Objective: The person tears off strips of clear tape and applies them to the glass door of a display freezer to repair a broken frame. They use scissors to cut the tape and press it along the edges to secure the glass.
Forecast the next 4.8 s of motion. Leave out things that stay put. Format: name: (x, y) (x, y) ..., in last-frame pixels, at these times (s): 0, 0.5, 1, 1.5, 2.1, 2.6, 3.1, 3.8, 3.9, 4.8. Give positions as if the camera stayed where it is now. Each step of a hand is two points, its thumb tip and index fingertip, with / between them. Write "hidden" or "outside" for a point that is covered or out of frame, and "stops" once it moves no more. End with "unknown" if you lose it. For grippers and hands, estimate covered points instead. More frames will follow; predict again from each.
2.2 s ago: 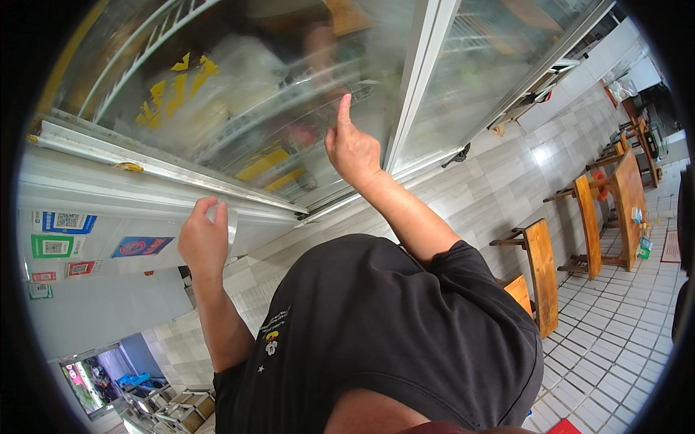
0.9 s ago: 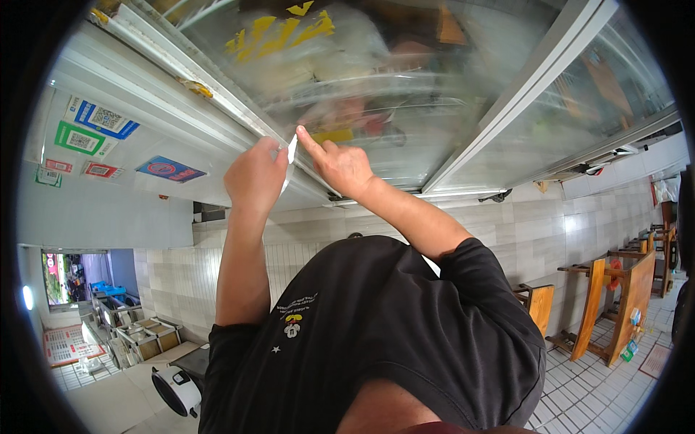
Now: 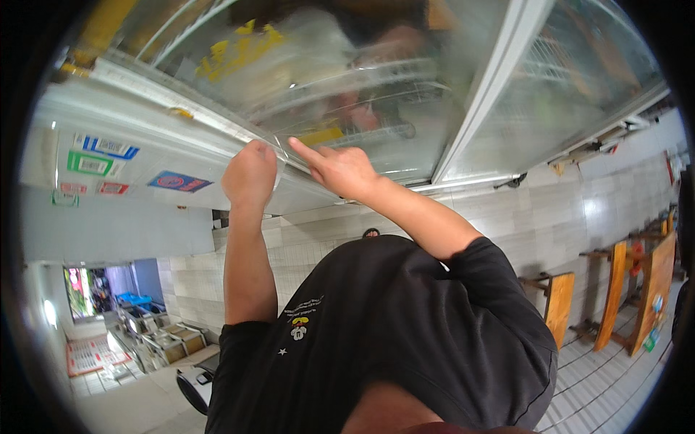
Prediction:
roll of clear tape: (277, 171) (238, 176) (243, 180) (268, 182) (283, 188) (283, 187) (254, 211) hidden hidden hidden
yellow and orange scissors: hidden (431, 365) (428, 367) (410, 334) (334, 186) (309, 171) (334, 189) (463, 337) (458, 346) hidden
left hand: (268, 148)/(263, 151) (244, 139)/(233, 137) (243, 141)/(232, 139) (263, 152)/(259, 152) (268, 154)/(264, 155) (267, 154)/(263, 156) (240, 184)/(240, 187) (324, 216)/(321, 214) (328, 215)/(324, 214) (301, 236)/(299, 236)
right hand: (320, 169)/(299, 143) (451, 324)/(454, 323) (423, 370)/(424, 373) (467, 347)/(468, 346) (343, 199)/(351, 207) (318, 188)/(330, 195) (354, 210)/(353, 203) (455, 337)/(455, 342) (451, 349)/(451, 352) (398, 112)/(449, 92)

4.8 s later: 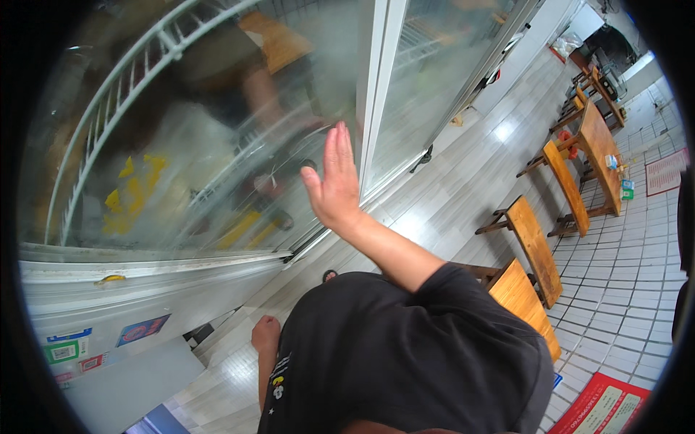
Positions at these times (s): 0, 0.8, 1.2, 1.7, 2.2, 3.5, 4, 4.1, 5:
roll of clear tape: hidden hidden hidden hidden hidden hidden (261, 317) (263, 314) (274, 310)
sliding glass freezer door with yellow stickers: (212, 152) (212, 152) (223, 154) (217, 169) (218, 163) (226, 150) (248, 127) (323, 191) (323, 191)
left hand: (274, 319)/(272, 319) (263, 322)/(262, 321) (261, 323)/(261, 323) (242, 357)/(242, 357) (201, 347)/(199, 346) (222, 340)/(220, 338) (261, 304)/(259, 302) (264, 299)/(261, 298) (278, 290)/(278, 289)
right hand: (300, 171)/(337, 126) (309, 128)/(353, 110) (323, 124)/(356, 107) (296, 152)/(339, 118) (191, 239)/(235, 197) (271, 243)/(253, 245) (297, 238)/(284, 246) (298, 245)/(287, 253) (284, 294)/(285, 293)

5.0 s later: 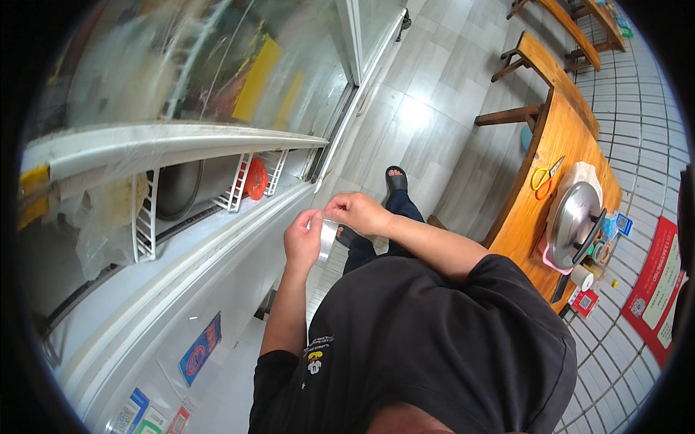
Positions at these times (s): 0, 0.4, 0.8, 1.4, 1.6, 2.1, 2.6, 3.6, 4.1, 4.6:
roll of clear tape: (326, 239) (348, 224) (354, 213) (355, 201) (372, 207) (378, 204) (354, 206) (363, 215) (359, 223) (366, 223)
left hand: (319, 213)/(318, 212) (326, 203)/(331, 200) (332, 192)/(332, 193) (305, 169)/(308, 165) (286, 160)/(288, 156) (253, 117)/(254, 112) (241, 107)/(243, 104) (255, 88)/(258, 82) (259, 86)/(262, 80) (266, 80)/(270, 73)
right hand: (328, 214)/(329, 213) (351, 198)/(357, 184) (351, 213)/(350, 210) (359, 215)/(362, 196) (379, 221)/(383, 203) (389, 221)/(384, 214) (361, 225)/(359, 219) (360, 235)/(355, 222) (363, 235)/(355, 229) (368, 235)/(361, 229)

